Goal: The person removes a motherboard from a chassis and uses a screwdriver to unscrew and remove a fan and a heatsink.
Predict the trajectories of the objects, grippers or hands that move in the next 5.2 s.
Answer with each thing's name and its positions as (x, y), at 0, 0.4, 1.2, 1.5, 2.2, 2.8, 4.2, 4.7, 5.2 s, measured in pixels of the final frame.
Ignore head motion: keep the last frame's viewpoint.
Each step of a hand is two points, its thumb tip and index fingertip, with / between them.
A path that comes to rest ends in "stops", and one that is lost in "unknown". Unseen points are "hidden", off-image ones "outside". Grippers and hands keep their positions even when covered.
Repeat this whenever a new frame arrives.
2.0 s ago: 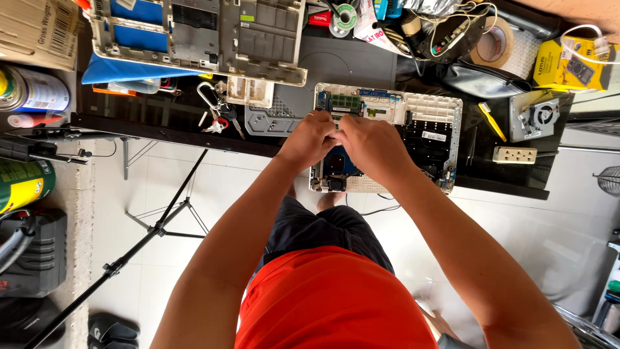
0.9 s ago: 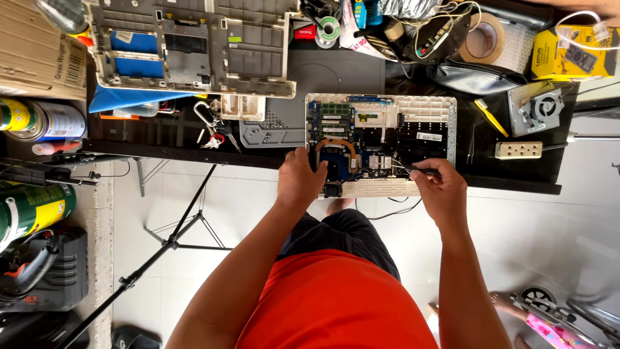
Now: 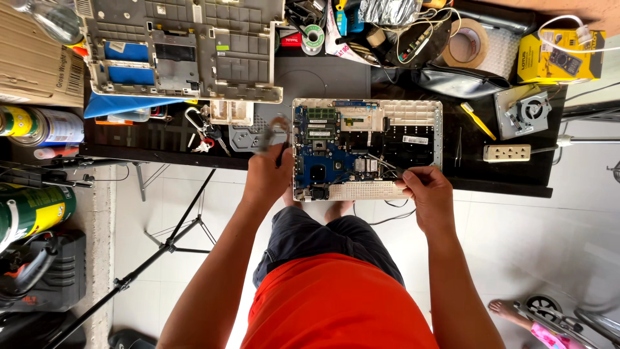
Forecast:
copper heat pipe heatsink: (274, 132) (308, 128) (390, 164) (414, 168) (485, 163) (544, 116) (529, 117) stops
black-handled screwdriver: (392, 170) (406, 162) (475, 176) (479, 157) (469, 142) stops
left hand: (288, 151)/(285, 155) (320, 167)/(329, 175) (389, 201)/(391, 206) (413, 205)/(401, 219) (473, 196)/(466, 191) (405, 186)/(394, 170) (346, 214)/(339, 207) (263, 239)/(259, 234) (244, 227)/(242, 226)
right hand: (405, 174)/(410, 168) (422, 168)/(422, 166) (472, 190)/(472, 182) (476, 170)/(476, 163) (493, 183)/(489, 172) (553, 125)/(552, 122) (392, 192)/(388, 189) (329, 168)/(328, 149) (322, 167)/(329, 149)

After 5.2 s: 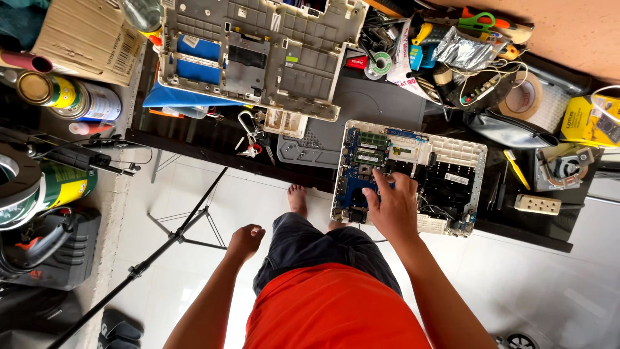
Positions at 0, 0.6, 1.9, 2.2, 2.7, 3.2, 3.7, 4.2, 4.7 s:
thin black laptop cable: hidden hidden (376, 208) (376, 208) (376, 208) (376, 208) (376, 208) (393, 204) (394, 203)
left hand: (263, 231)/(260, 228) (259, 232)/(256, 230) (269, 223)/(264, 221) (266, 224)/(261, 222) (264, 224)/(260, 223) (270, 220)/(265, 219) (373, 225)/(378, 203) (383, 204)/(382, 198) (386, 201)/(384, 198)
right hand: (364, 191)/(373, 173) (358, 188)/(367, 168) (394, 209)/(385, 195) (395, 210)/(383, 193) (394, 214)/(384, 200) (390, 225)/(387, 210) (393, 229)/(387, 209) (402, 217)/(402, 208) (404, 209)/(404, 201)

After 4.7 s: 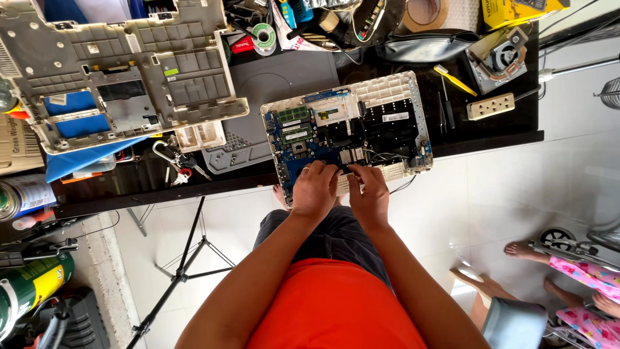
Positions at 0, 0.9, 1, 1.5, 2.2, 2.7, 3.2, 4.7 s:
thin black laptop cable: (344, 172) (342, 174) (340, 172) (348, 169) (350, 168) (349, 167) (339, 175) (333, 189)
left hand: (336, 173)/(334, 171) (330, 177)/(330, 176) (327, 178)/(328, 177) (337, 171)/(336, 168) (342, 166)/(342, 168) (340, 163)/(341, 162) (320, 174)/(326, 170) (332, 210)/(326, 209)
right hand: (353, 175)/(350, 167) (351, 171)/(349, 165) (352, 172)/(350, 164) (362, 172)/(359, 164) (356, 174)/(358, 165) (355, 173)/(356, 165) (357, 175)/(356, 169) (350, 208)/(347, 201)

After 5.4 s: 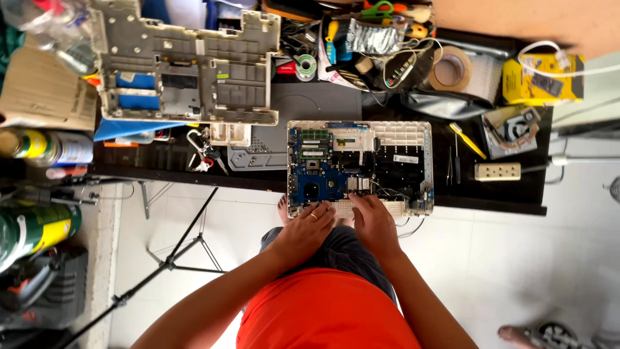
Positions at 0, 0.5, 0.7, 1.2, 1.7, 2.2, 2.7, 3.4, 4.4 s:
thin black laptop cable: (340, 200) (340, 199) (350, 198) (355, 197) (347, 198) (351, 198) (338, 204) (332, 205) (331, 206)
left hand: (329, 226)/(334, 217) (331, 231)/(337, 218) (343, 224)/(343, 215) (344, 211)/(346, 201) (344, 225)/(341, 224) (345, 215)/(348, 206) (289, 204)/(291, 192) (295, 205)/(293, 190) (299, 204)/(293, 192)
right hand: (355, 209)/(350, 196) (363, 212)/(350, 199) (366, 205)/(354, 189) (372, 202)/(364, 196) (365, 202)/(356, 197) (359, 199)/(355, 197) (353, 201)/(346, 198) (339, 213)/(339, 208) (338, 213)/(337, 209)

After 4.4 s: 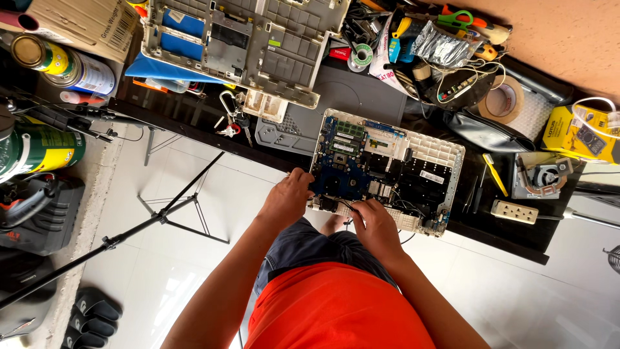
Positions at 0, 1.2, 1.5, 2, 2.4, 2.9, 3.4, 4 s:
left hand: (315, 194)/(311, 180) (282, 255)/(278, 252) (284, 243)/(281, 240) (275, 251)/(272, 249) (272, 243)/(269, 242) (268, 240)/(265, 237) (270, 238)/(267, 235) (262, 277)/(258, 254)
right hand: (352, 212)/(352, 208) (356, 210)/(361, 188) (356, 212)/(358, 191) (352, 200)/(352, 179) (360, 200)/(364, 180) (357, 193)/(360, 174) (358, 203)/(362, 185) (386, 215)/(389, 218)

